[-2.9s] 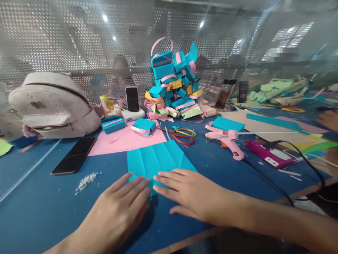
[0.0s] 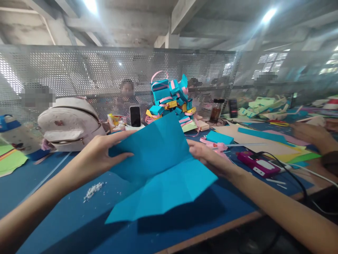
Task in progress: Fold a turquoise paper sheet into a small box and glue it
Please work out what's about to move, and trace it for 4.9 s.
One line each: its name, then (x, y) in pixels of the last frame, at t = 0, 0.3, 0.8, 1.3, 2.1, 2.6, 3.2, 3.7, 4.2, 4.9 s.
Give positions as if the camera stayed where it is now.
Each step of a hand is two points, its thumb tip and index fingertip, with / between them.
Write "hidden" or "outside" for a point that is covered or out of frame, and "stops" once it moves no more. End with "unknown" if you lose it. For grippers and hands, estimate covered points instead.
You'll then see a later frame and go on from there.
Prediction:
turquoise paper sheet: (160, 171) (163, 182) (159, 191) (164, 209) (164, 218) (158, 218) (156, 191) (151, 185) (161, 201) (160, 206)
left hand: (134, 151)/(140, 130) (133, 144)/(130, 128) (140, 178)/(131, 182) (138, 195)/(147, 187) (124, 193)/(141, 188) (128, 210)/(144, 194) (123, 172)/(129, 155) (133, 175)/(140, 163) (139, 170)/(144, 165) (143, 188)/(152, 181)
right hand: (184, 148)/(174, 145) (179, 159)/(182, 163) (175, 176)/(177, 176) (177, 178)/(171, 181) (193, 180)/(179, 177) (195, 218)/(170, 192) (180, 159)/(198, 172) (185, 156)/(185, 141) (163, 169)/(157, 155) (161, 193)/(156, 177)

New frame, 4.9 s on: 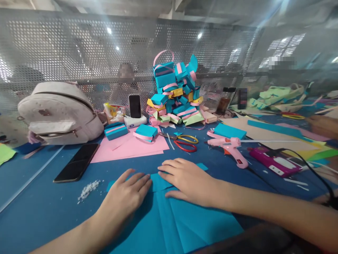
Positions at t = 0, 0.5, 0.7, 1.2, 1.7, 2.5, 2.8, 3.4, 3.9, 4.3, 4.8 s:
turquoise paper sheet: (165, 210) (166, 212) (166, 212) (162, 210) (160, 195) (161, 183) (158, 181) (157, 188) (158, 192) (152, 180) (150, 163)
left hand: (144, 189)/(154, 181) (133, 196)/(135, 181) (122, 198)/(124, 184) outside/(167, 222) (162, 244)/(165, 217) (146, 203)/(160, 191) (158, 224)/(168, 197) outside/(127, 217) (124, 202)/(119, 194) (152, 160)/(150, 159) (135, 156)/(134, 146)
right hand: (165, 195)/(159, 176) (183, 196)/(180, 168) (192, 192)/(192, 169) (184, 211)/(172, 185) (190, 235)/(173, 214) (177, 189)/(164, 178) (174, 202)/(161, 192) (209, 215)/(196, 182) (198, 185)/(193, 176) (181, 183)/(177, 190) (183, 147)/(172, 147)

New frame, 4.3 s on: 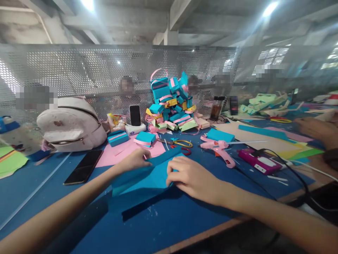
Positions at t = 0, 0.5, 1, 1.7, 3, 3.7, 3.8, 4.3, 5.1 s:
turquoise paper sheet: (151, 179) (149, 163) (149, 166) (147, 171) (150, 178) (153, 194) (153, 194) (140, 165) (154, 169)
left hand: (151, 162)/(149, 161) (136, 158)/(135, 150) (134, 161)/(133, 156) (134, 163)/(132, 160) (135, 161)/(135, 159) (136, 169)/(136, 157) (138, 170)/(136, 161) (132, 160)/(128, 155) (137, 169)/(142, 156)
right hand: (174, 179)/(171, 184) (175, 149)/(167, 149) (164, 152)/(166, 131) (162, 154)/(159, 140) (161, 157)/(156, 144) (157, 166)/(152, 157) (157, 165)/(153, 157) (135, 184)/(144, 177) (143, 172)/(139, 171)

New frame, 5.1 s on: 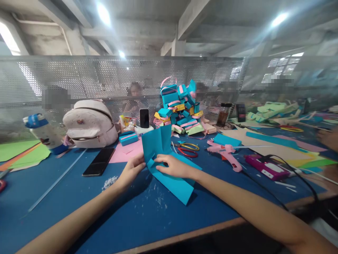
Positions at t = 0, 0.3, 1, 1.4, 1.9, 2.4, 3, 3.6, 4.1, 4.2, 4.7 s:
turquoise paper sheet: (165, 164) (168, 168) (169, 173) (169, 174) (169, 171) (170, 172) (170, 174) (172, 165) (166, 170) (164, 167) (157, 174)
left hand: (150, 163)/(154, 152) (150, 169)/(155, 149) (153, 165)/(156, 154) (153, 163)/(157, 155) (152, 164)/(156, 157) (151, 166)/(157, 158) (152, 161)/(156, 166) (145, 148)/(152, 147) (167, 211)/(186, 204) (164, 197)/(178, 186) (168, 211)/(170, 199)
right hand: (154, 167)/(150, 166) (152, 169)/(160, 171) (153, 163)/(157, 170) (153, 162)/(159, 170) (154, 162)/(156, 161) (153, 160)/(153, 150) (151, 156)/(154, 154) (165, 130)/(166, 130) (171, 152)/(173, 157) (171, 154)/(173, 158) (170, 159)/(174, 163)

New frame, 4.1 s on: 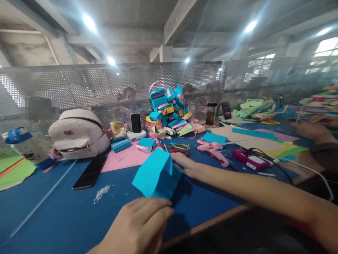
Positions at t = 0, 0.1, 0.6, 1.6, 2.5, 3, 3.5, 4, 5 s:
turquoise paper sheet: (157, 175) (156, 172) (150, 180) (145, 172) (146, 176) (147, 173) (146, 175) (149, 161) (154, 153)
left hand: (156, 216)/(174, 207) (156, 203)/(168, 190) (162, 216)/(164, 204) (154, 177)/(159, 172) (155, 178)/(163, 173) (155, 181)/(160, 179) (159, 172)/(160, 172) (164, 157)/(164, 161) (164, 156)/(161, 162)
right hand: (163, 156)/(165, 160) (163, 158)/(166, 161) (162, 163)/(166, 166) (166, 160)/(164, 160) (167, 160)/(165, 162) (168, 160)/(165, 162) (166, 164)/(167, 169) (170, 159)/(164, 158) (167, 154)/(169, 148)

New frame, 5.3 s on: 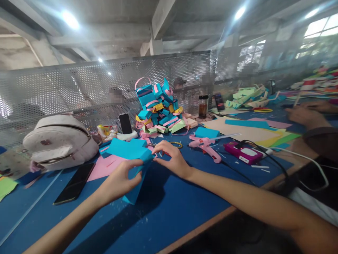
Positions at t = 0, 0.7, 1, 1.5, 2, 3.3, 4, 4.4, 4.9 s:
turquoise paper sheet: (135, 159) (133, 152) (134, 158) (136, 157) (132, 158) (141, 159) (144, 158) (144, 158) (143, 161)
left hand: (141, 171)/(145, 165) (135, 169)/(140, 170) (135, 171)/(141, 166) (135, 169)/(142, 162) (113, 170)/(134, 167) (133, 168)/(140, 157) (133, 172)/(138, 170) (133, 168)/(139, 162) (132, 168)/(140, 157)
right hand: (152, 158)/(152, 155) (148, 165)/(138, 151) (149, 163)/(141, 153) (150, 159)/(145, 147) (140, 174)/(137, 167) (132, 164)/(133, 162) (133, 167)/(134, 170) (134, 164)/(134, 163) (135, 165)/(135, 164)

